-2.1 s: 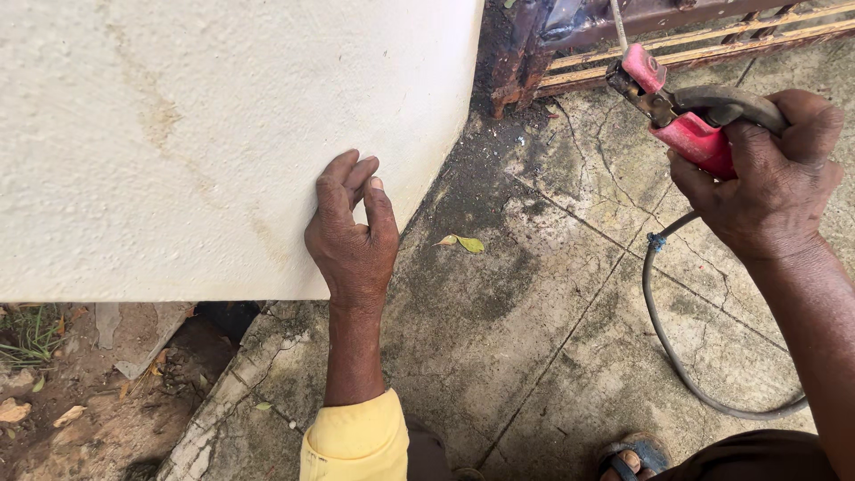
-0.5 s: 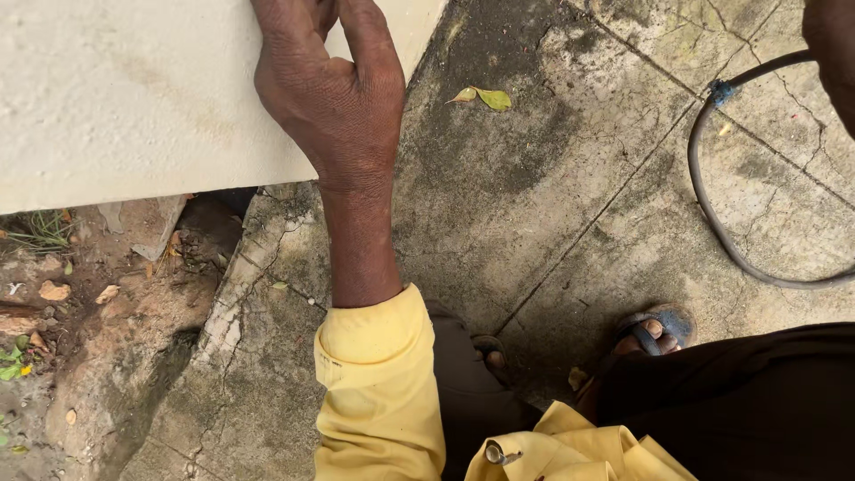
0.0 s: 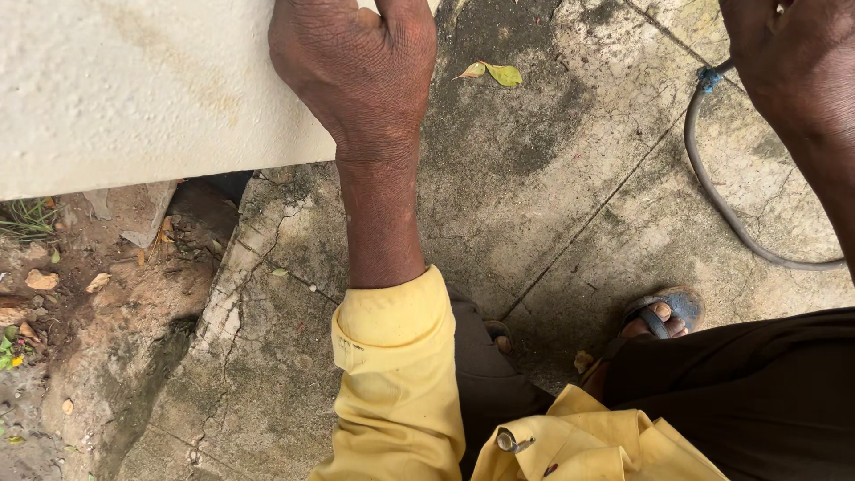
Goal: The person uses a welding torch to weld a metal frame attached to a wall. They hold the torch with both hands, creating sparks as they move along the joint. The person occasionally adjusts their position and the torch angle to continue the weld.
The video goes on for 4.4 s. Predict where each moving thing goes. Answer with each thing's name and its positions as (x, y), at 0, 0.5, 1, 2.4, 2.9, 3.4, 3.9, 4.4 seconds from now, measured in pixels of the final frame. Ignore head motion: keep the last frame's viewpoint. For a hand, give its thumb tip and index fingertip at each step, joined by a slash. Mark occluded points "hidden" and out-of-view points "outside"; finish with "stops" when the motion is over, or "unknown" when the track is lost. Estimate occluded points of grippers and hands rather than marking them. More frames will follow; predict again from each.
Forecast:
right hand: outside/(760, 13) outside/(772, 13) outside (720, 30)/outside outside outside outside outside

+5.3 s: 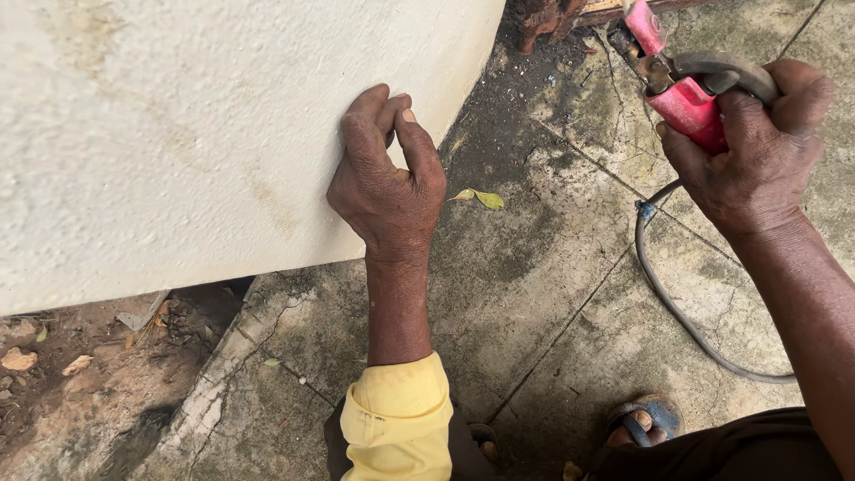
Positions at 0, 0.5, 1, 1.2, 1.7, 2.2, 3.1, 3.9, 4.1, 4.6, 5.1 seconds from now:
red welding electrode holder with cable: (676, 96) (683, 87) (677, 93) (685, 85) (687, 81) (679, 96) (686, 80) (688, 82) (691, 81) (680, 95) (685, 77)
right hand: (676, 138)/(722, 106) (688, 136)/(735, 101) (684, 135)/(728, 105) (686, 133)/(732, 100) (689, 134)/(732, 98) (680, 137)/(729, 105) (688, 132)/(732, 95) (688, 134)/(735, 94) (691, 132)/(739, 93) (680, 131)/(726, 102) (684, 125)/(733, 92)

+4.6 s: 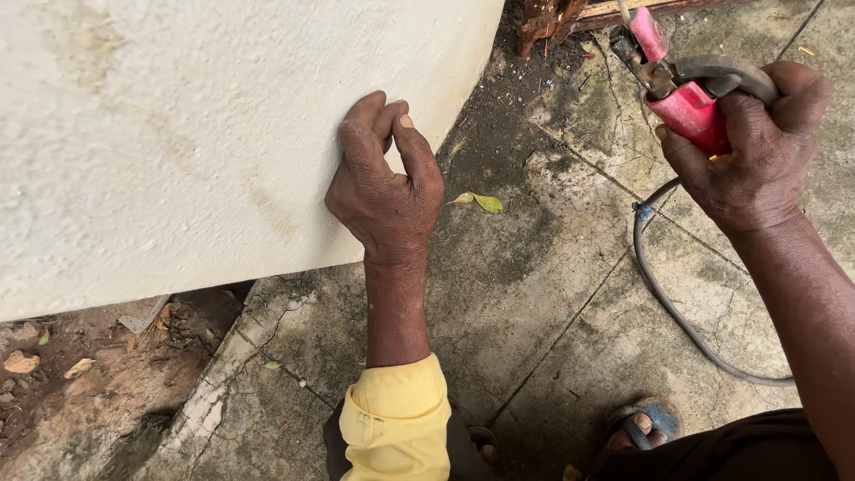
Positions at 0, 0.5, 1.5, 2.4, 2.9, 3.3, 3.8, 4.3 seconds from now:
red welding electrode holder with cable: (677, 100) (683, 83) (682, 83) (671, 96) (674, 78) (675, 79) (665, 93) (664, 83)
right hand: (678, 136)/(723, 108) (681, 130)/(730, 97) (680, 130)/(725, 95) (671, 132)/(716, 108) (672, 129)/(717, 96) (674, 131)/(717, 94) (662, 137)/(708, 109) (664, 132)/(707, 97)

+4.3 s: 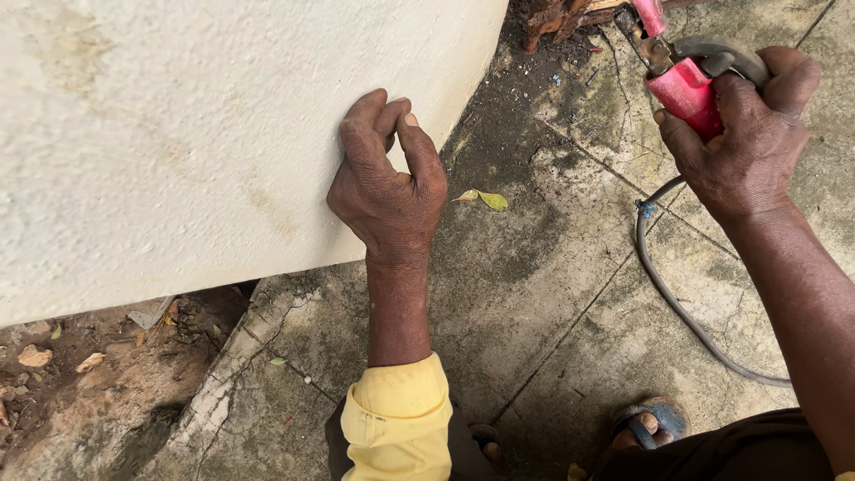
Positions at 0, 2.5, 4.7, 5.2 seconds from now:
red welding electrode holder with cable: (675, 76) (678, 106) hidden hidden
left hand: (402, 116)/(379, 95) (403, 115)/(377, 94) (411, 176)/(378, 168) (576, 205)/(545, 208)
right hand: (673, 126)/(719, 91) (671, 134)/(701, 98) unknown

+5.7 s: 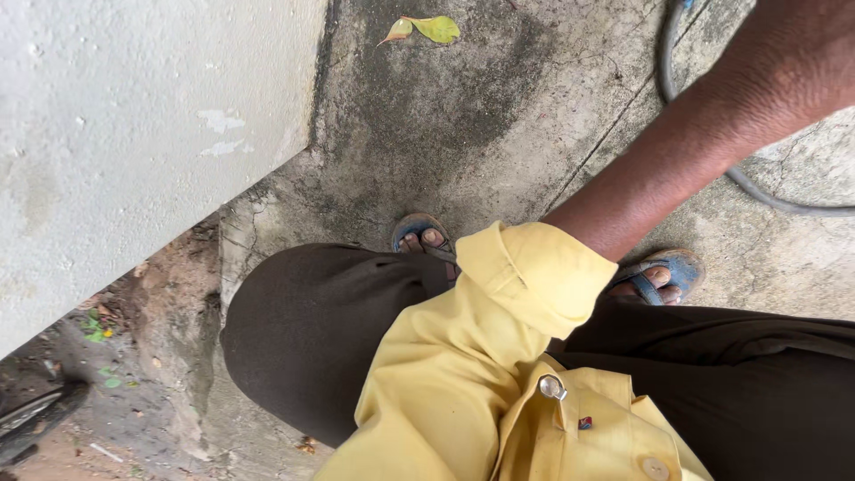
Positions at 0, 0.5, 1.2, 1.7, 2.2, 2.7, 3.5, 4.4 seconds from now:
right hand: (783, 72)/(811, 25) (823, 28)/outside outside (832, 15)/outside (837, 15)/outside outside outside outside

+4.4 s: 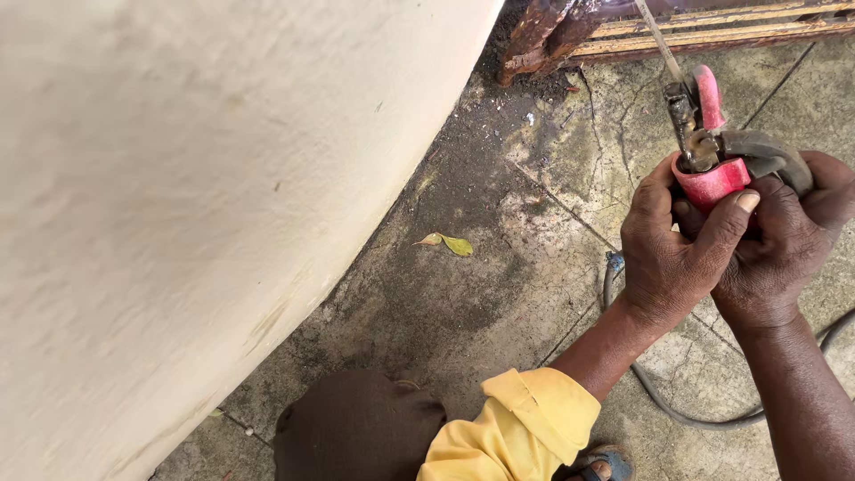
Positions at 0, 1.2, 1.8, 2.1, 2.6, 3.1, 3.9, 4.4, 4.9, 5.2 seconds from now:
red welding electrode holder with cable: (711, 172) (700, 167) (729, 183) (709, 172) (706, 165) (713, 173) (699, 164) (699, 163) (714, 172) (700, 167)
left hand: (747, 206)/(699, 172) (743, 198)/(688, 166) (763, 214)/(705, 173) (746, 206)/(703, 175) (745, 198)/(699, 167) (754, 207)/(704, 177) (741, 192)/(698, 169) (742, 193)/(699, 170) (749, 205)/(707, 176) (741, 196)/(702, 176)

